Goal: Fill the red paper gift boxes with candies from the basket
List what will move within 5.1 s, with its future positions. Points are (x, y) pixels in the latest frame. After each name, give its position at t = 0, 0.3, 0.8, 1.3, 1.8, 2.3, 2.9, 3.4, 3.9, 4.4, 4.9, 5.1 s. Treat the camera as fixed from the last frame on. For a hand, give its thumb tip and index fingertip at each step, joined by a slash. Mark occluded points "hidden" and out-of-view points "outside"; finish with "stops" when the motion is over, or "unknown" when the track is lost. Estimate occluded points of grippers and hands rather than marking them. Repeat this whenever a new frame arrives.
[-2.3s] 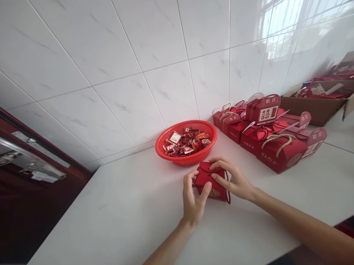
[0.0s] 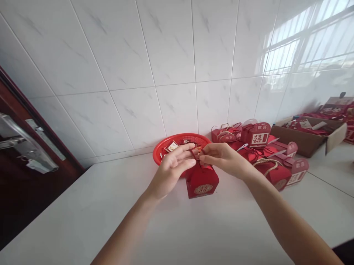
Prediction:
red gift box with red cord handles: (201, 180) (202, 182) (205, 181) (205, 188) (203, 186) (205, 187) (206, 183) (204, 194) (204, 194) (204, 189) (224, 178) (236, 174)
left hand: (196, 159)/(196, 145) (203, 159)/(203, 141) (201, 173)/(192, 152) (199, 189)/(196, 185) (198, 190)/(192, 195) (198, 192)/(191, 186) (197, 189)/(191, 174) (202, 193)/(197, 180) (199, 191)/(197, 182) (196, 190)/(188, 174) (205, 203)/(195, 214) (212, 215)/(201, 225)
right hand: (199, 157)/(202, 160) (196, 154)/(203, 157) (200, 153)/(203, 156) (198, 166)/(204, 164) (196, 170)/(201, 166) (196, 168)/(200, 164) (205, 162)/(207, 164) (197, 169)/(203, 173) (198, 175)/(203, 178) (201, 165)/(207, 163) (227, 154)/(229, 155) (245, 145)/(249, 147)

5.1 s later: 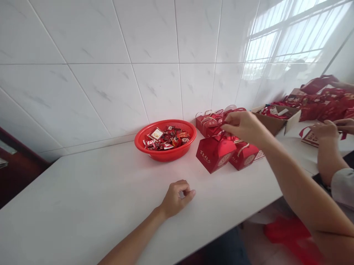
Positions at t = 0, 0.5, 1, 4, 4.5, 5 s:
red gift box with red cord handles: (215, 153) (310, 148) (282, 143) hidden hidden hidden
right hand: (224, 127)/(227, 129) (308, 118)/(313, 120) (278, 124)/(282, 129) unknown

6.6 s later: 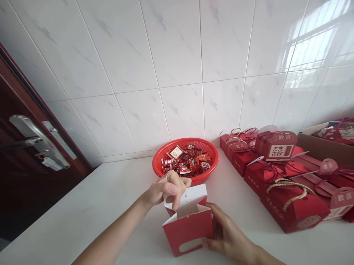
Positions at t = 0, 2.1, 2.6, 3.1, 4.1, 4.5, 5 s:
red paper box with oval window: (188, 227) hidden hidden (186, 214) (188, 217) stops
red candy packet with gold print: hidden hidden hidden hidden (225, 177) (227, 172) (213, 176)
left hand: (183, 193)/(174, 212) (185, 158)/(189, 151) (200, 150)/(200, 152) (201, 146)/(194, 152) (229, 166)/(226, 171) (224, 156)/(217, 165) (214, 148)/(213, 156)

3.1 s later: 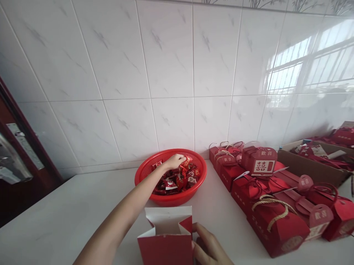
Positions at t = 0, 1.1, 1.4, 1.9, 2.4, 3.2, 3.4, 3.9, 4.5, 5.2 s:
red candy packet with gold print: hidden (211, 195) (214, 190) (199, 194) (207, 192) (222, 188) (222, 189) (216, 191) stops
dark red candy with white emblem: hidden hidden hidden hidden (197, 175) (206, 175) (207, 175) (208, 191) stops
left hand: (191, 159)/(183, 165) (216, 183)/(213, 188) (212, 172)/(205, 181) (202, 162)/(201, 171) (201, 160)/(203, 168) (207, 178)/(207, 169) (207, 176)/(208, 169) (209, 194)/(213, 178) (189, 181)/(195, 176) (191, 178)/(193, 170)
right hand: (191, 244)/(186, 236) (207, 191)/(210, 197) (211, 183)/(208, 188) (199, 192)/(191, 193) (208, 189)/(200, 190) (222, 183)/(217, 181) (221, 182)/(216, 181) (215, 186)/(208, 186) (214, 186)/(210, 183) (212, 188)/(209, 185)

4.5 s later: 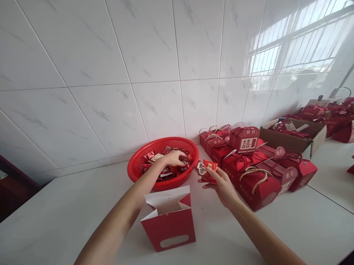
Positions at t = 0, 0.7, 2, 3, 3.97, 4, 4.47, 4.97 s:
left hand: (182, 166)/(188, 161) (184, 163)/(185, 155) (183, 158)/(187, 149) (183, 155)/(184, 153) (180, 174)/(186, 168) (180, 174)/(186, 167) (183, 161)/(186, 154) (187, 158)/(184, 154)

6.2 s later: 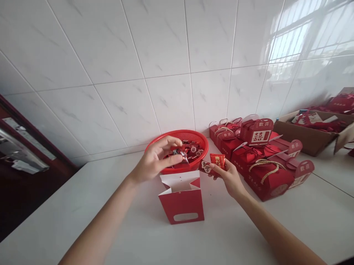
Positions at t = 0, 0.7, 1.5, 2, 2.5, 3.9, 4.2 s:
red candy packet with gold print: (217, 163) (223, 156) (188, 149) (178, 176) (177, 168) (191, 183) hidden
small dark red wrapped candy: (179, 155) (179, 223) hidden hidden hidden hidden hidden
left hand: (183, 156)/(180, 149) (172, 183)/(176, 181) (175, 187)/(179, 172) (176, 190)/(182, 173) (177, 191)/(183, 172) (176, 186)/(181, 184) (175, 188)/(183, 175)
right hand: (210, 163)/(213, 164) (214, 160)/(216, 157) (187, 153)/(190, 151) (182, 176)/(176, 171) (181, 172)/(175, 157) (185, 191)/(182, 189) (184, 183)/(181, 187)

